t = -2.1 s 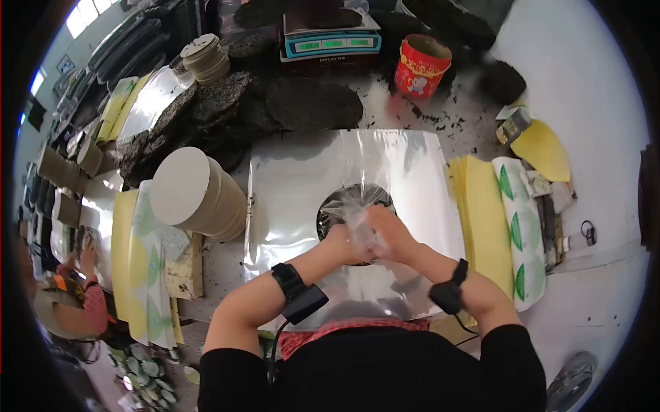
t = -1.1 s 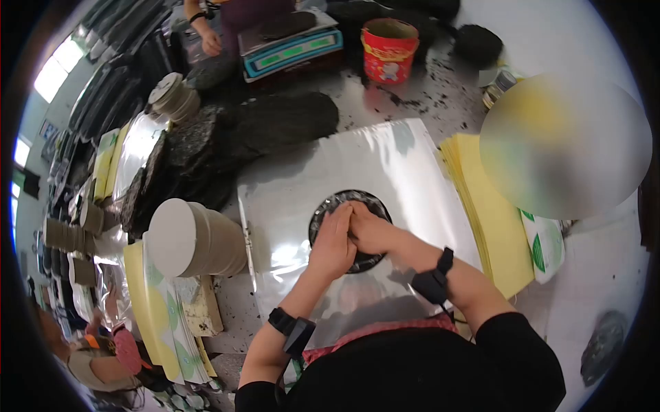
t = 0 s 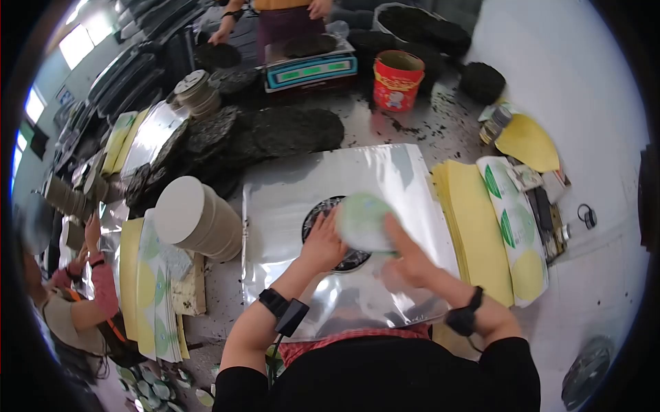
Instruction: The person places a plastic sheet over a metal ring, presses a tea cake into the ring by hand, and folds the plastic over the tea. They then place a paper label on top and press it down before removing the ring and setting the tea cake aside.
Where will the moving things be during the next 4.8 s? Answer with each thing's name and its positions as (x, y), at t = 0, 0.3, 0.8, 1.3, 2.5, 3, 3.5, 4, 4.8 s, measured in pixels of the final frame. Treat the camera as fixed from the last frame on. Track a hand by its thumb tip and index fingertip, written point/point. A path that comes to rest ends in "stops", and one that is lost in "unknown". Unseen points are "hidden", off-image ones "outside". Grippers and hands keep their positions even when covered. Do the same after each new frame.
metal ring mold: (340, 234) (340, 234) (340, 234) (294, 217) (374, 229) (346, 247) (344, 228) stops
dark round tea cake: (340, 234) (340, 234) (340, 234) (308, 279) hidden hidden hidden hidden hidden
dark round tea cake: (299, 131) (299, 131) (299, 131) (299, 131) (299, 131) (299, 131) (299, 131) (299, 131) (424, 173)
clear plastic sheet: (340, 234) (340, 234) (340, 234) (308, 279) hidden hidden hidden hidden hidden
round green paper label: (366, 221) (341, 229) (338, 233) (308, 282) hidden hidden hidden hidden hidden
grey cardboard disc: (178, 209) (178, 209) (178, 209) (178, 209) (178, 209) (178, 209) (178, 209) (181, 210) (344, 222)
left hand: (355, 239)/(352, 211) (350, 244)/(350, 215) (319, 208)/(319, 199) (252, 198)/(250, 195) (287, 327)/(285, 322) (272, 264)/(269, 266) (241, 259)/(232, 222) (187, 230)/(183, 201) (362, 260)/(372, 239)
right hand: (387, 258)/(391, 218) (336, 234)/(339, 204) (319, 256)/(315, 232) (318, 272)/(315, 271) (402, 233)/(397, 201) (368, 245)/(373, 223) (367, 304)/(358, 293) (324, 152)/(316, 139) (453, 203)/(451, 185)

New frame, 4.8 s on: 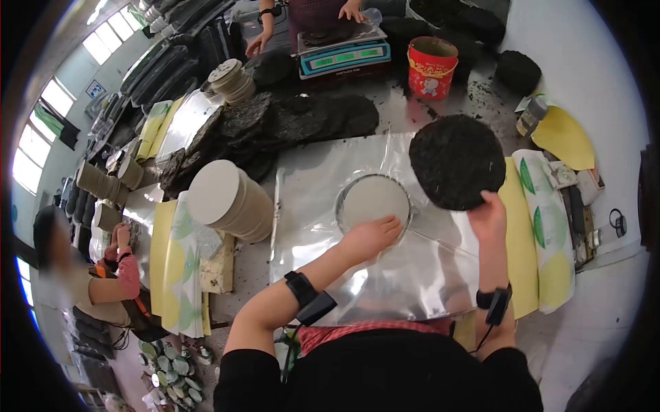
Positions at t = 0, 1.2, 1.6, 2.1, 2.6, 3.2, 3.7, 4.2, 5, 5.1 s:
dark round tea cake: (457, 162) (381, 218) (382, 214) (385, 212) (382, 213) (383, 216) (377, 221) stops
clear plastic sheet: (371, 229) (371, 229) (371, 229) (371, 229) (371, 222) (371, 219) (381, 217) (389, 217) (381, 210) (379, 210)
left hand: (389, 247)/(401, 226) (369, 247)/(379, 192) (370, 229)/(380, 192) (363, 199)/(368, 174) (294, 169)/(296, 161) (383, 257)/(390, 240) (390, 242)/(384, 233) (390, 242)/(389, 198) (357, 236)/(352, 222) (355, 214)/(343, 202)
right hand: (484, 194)/(484, 176) (381, 240)/(375, 200) (382, 241)/(377, 203) (379, 230)/(367, 199) (380, 233)/(361, 197) (371, 222)/(364, 202) (380, 207)/(372, 199) (406, 271)/(425, 218) (383, 224)/(380, 216) (380, 229)/(379, 221)

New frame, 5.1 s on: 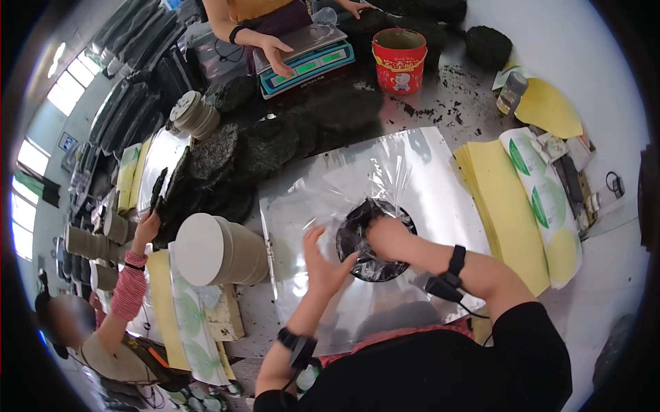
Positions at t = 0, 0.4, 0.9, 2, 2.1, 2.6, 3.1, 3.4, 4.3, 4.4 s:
metal ring mold: (376, 242) (376, 242) (376, 242) (376, 242) (376, 242) (376, 242) (376, 242) (371, 280) (354, 273) (358, 278)
dark round tea cake: (376, 241) (376, 241) (376, 241) (376, 241) (376, 241) (376, 241) (376, 241) (374, 266) hidden hidden
clear plastic sheet: (373, 225) (380, 212) (376, 235) (372, 249) (372, 249) (372, 249) (372, 249) (374, 262) hidden hidden
round green paper label: hidden (551, 204) (551, 204) (557, 204) (585, 187) (361, 266) (364, 265) (373, 301) hidden hidden
left hand: (352, 247)/(337, 239) (357, 233)/(350, 206) (367, 242)/(372, 235) (381, 259)/(378, 230) (382, 256)/(377, 226) (389, 267)/(386, 239) (348, 236)/(347, 223) (347, 237)/(342, 226) (323, 346)/(317, 343) (320, 344)/(320, 339)
right hand: (379, 248)/(376, 240) (400, 195)/(403, 178) (374, 243)/(381, 241) (546, 208)/(547, 205) (578, 189)/(580, 184) (384, 275)/(383, 234) (350, 277)/(341, 250) (355, 292)/(343, 277) (387, 272)/(378, 236) (391, 267)/(380, 238)

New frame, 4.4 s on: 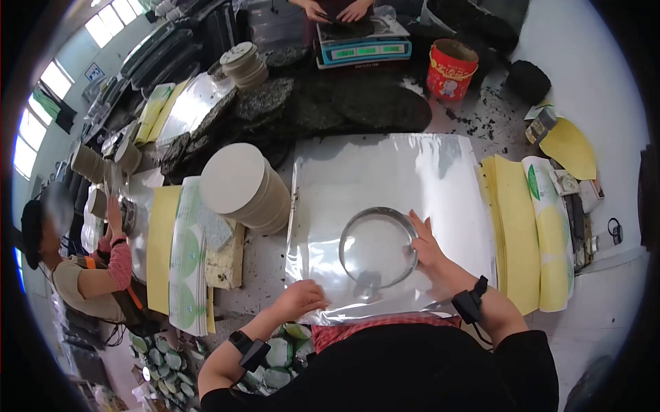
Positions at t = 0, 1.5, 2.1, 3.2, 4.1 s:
metal ring mold: (378, 247) (401, 210) stops
dark round tea cake: (395, 108) (395, 108) (403, 83) (401, 210) (398, 215)
grey cardboard disc: (231, 177) (231, 177) (248, 135) hidden hidden
left hand: (325, 307)/(325, 301) (308, 241)/(309, 200) (257, 168)/(262, 141) (385, 209)/(375, 172) (391, 180)/(403, 163)
right hand: (412, 243)/(407, 214) (429, 294)/(429, 281) (442, 105)/(442, 92) (422, 210)/(415, 186) (406, 237)/(400, 210)

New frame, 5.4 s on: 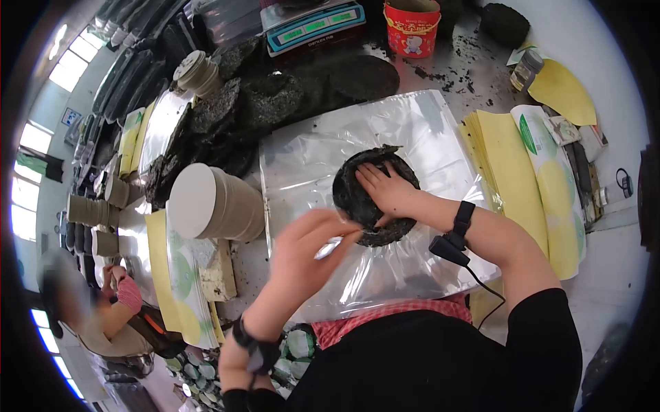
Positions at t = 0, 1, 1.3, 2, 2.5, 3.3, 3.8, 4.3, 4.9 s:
clear plastic sheet: (371, 203) (371, 203) (371, 203) (371, 203) (371, 203) (371, 203) (381, 202) (375, 189) (377, 191)
left hand: (353, 238)/(350, 229) (375, 224)/(371, 220) (365, 204)/(361, 201) (417, 10)/(413, 14) (348, 88)/(337, 55) (287, 266)/(286, 249) (389, 240)/(381, 229) (384, 216)/(380, 213) (389, 234)/(379, 235)
right hand: (382, 225)/(361, 173) (379, 226)/(360, 173) (379, 228)/(361, 174) (375, 230)/(359, 175) (380, 229)/(364, 173) (381, 230)/(358, 177) (385, 212)/(397, 210) (456, 215)/(450, 201) (384, 212)/(373, 202)

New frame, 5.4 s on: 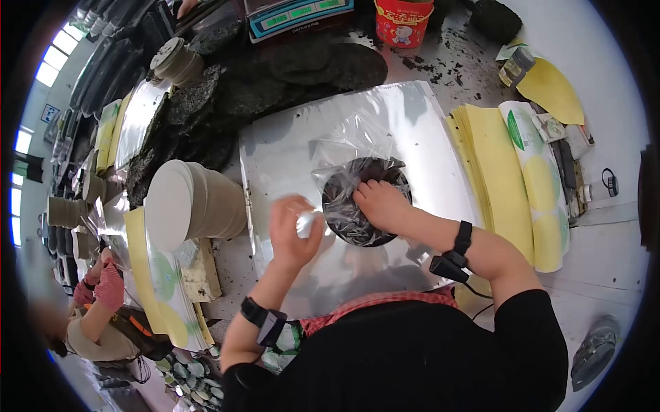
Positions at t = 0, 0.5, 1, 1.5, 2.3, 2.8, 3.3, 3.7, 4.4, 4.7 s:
clear plastic sheet: (361, 185) (362, 179) (368, 197) stops
round green paper label: (525, 128) (525, 128) (525, 128) (525, 128) (528, 128) (522, 167) (371, 202) (363, 204) (334, 171) (366, 170)
left hand: (322, 220)/(309, 196) (351, 195)/(308, 164) (361, 198)/(361, 186) (369, 208)/(377, 176) (384, 213)/(378, 177) (380, 210)/(370, 174) (381, 215)/(381, 185) (382, 217)/(381, 185) (360, 200)/(349, 170) (367, 204)/(365, 178)
right hand: (365, 205)/(358, 193) (377, 181)/(393, 141) (367, 206)/(366, 195) (392, 209)/(380, 191) (521, 132)/(526, 131) (513, 193)/(519, 153) (382, 249)/(383, 210) (366, 202)/(371, 164) (370, 194)/(374, 187) (385, 211)/(384, 195)

